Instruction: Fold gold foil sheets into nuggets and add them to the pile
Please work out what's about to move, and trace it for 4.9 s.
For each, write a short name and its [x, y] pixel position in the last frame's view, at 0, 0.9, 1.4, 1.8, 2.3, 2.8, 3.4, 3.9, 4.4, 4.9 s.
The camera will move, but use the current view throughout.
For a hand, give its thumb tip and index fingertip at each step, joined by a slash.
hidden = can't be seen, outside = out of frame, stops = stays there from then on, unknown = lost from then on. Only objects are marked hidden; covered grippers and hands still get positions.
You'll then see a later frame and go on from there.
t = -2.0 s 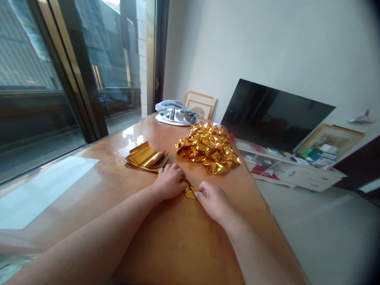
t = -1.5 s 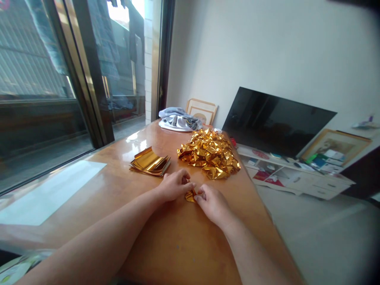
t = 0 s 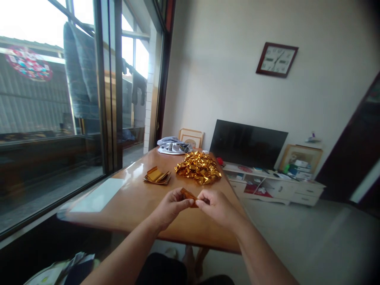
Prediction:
gold foil sheet: [189, 197] [182, 244] [179, 257] [181, 264] [186, 254] [192, 252] [197, 258] [200, 266] [201, 260] [189, 241]
left hand: [195, 201]/[194, 202] [189, 249]/[189, 244] [182, 249]/[184, 254] [174, 247]/[174, 267] [192, 248]/[191, 250] [187, 234]/[191, 242] [198, 252]/[195, 258] [206, 261]/[203, 265] [201, 251]/[197, 258] [188, 235]/[188, 240]
right hand: [199, 202]/[200, 207] [196, 249]/[200, 262] [194, 257]/[198, 271] [195, 267]/[198, 279] [198, 251]/[203, 262] [208, 247]/[207, 252] [209, 247]/[208, 249] [212, 252]/[211, 258] [217, 236]/[214, 249] [217, 232]/[212, 237]

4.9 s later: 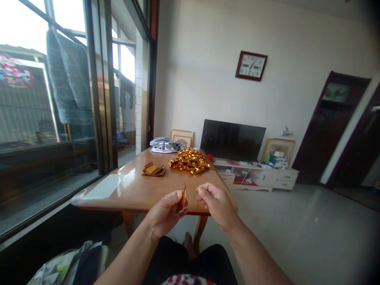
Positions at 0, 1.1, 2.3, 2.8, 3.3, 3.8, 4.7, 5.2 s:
gold foil sheet: [183, 199] [190, 195] [195, 205] [194, 205] [191, 205] [189, 208] [192, 199] [186, 207]
left hand: [182, 195]/[182, 198] [188, 195]/[188, 196] [194, 200]/[193, 205] [194, 200]/[195, 206] [190, 200]/[189, 206] [189, 201]/[188, 207] [181, 196]/[182, 201] [186, 200]/[182, 206]
right hand: [201, 189]/[198, 195] [198, 192]/[196, 191] [198, 189]/[200, 199] [201, 189]/[202, 200] [205, 183]/[198, 191] [192, 195]/[195, 204] [203, 187]/[203, 195] [190, 201]/[190, 201]

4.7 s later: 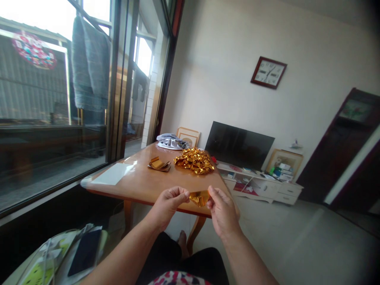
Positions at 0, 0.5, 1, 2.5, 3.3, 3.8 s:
gold foil sheet: [199, 198] [192, 206] [196, 205] [193, 200] [188, 206] [185, 207]
right hand: [211, 188]/[210, 196] [197, 200]/[196, 200] [199, 197]/[197, 204] [199, 196]/[197, 202] [192, 199]/[191, 206] [189, 200]/[188, 206]

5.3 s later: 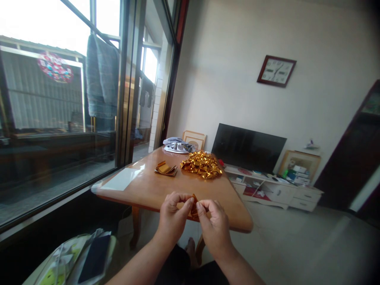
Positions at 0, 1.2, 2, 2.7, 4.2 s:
gold foil sheet: [194, 206] [193, 208] [197, 216] [193, 209] [201, 211]
left hand: [193, 201]/[191, 202] [194, 196]/[194, 209] [196, 201]/[196, 206] [189, 195]/[188, 201] [204, 207]/[200, 213]
right hand: [200, 206]/[199, 209] [200, 208]/[198, 212] [201, 206]/[199, 212] [201, 205]/[199, 210] [215, 199]/[211, 204]

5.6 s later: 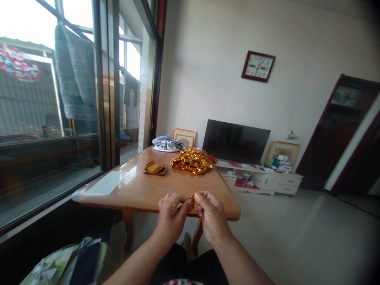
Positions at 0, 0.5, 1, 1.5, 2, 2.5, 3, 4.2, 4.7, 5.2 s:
left hand: [192, 201]/[191, 208] [187, 196]/[188, 204] [187, 198]/[189, 206] [190, 202]/[189, 204] [193, 202]/[193, 210] [193, 205]/[193, 210] [187, 205]/[189, 206] [183, 198]/[183, 202] [184, 204]/[185, 199] [180, 201]/[179, 193]
right hand: [198, 194]/[198, 198] [196, 197]/[195, 204] [196, 198]/[194, 200] [195, 196]/[194, 197] [195, 198]/[195, 197] [204, 193]/[204, 196] [206, 191]/[207, 193] [196, 204]/[197, 199] [198, 202]/[194, 200] [196, 202]/[194, 196]

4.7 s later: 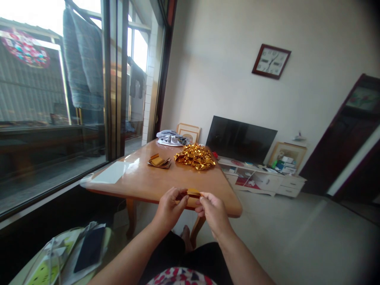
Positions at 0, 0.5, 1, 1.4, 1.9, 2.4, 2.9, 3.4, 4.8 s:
left hand: [187, 197]/[188, 192] [183, 194]/[182, 187] [186, 196]/[186, 191] [186, 196]/[186, 191] [187, 200]/[190, 195] [186, 199]/[189, 194] [184, 199]/[188, 195] [185, 191]/[188, 194] [196, 207]/[197, 201]

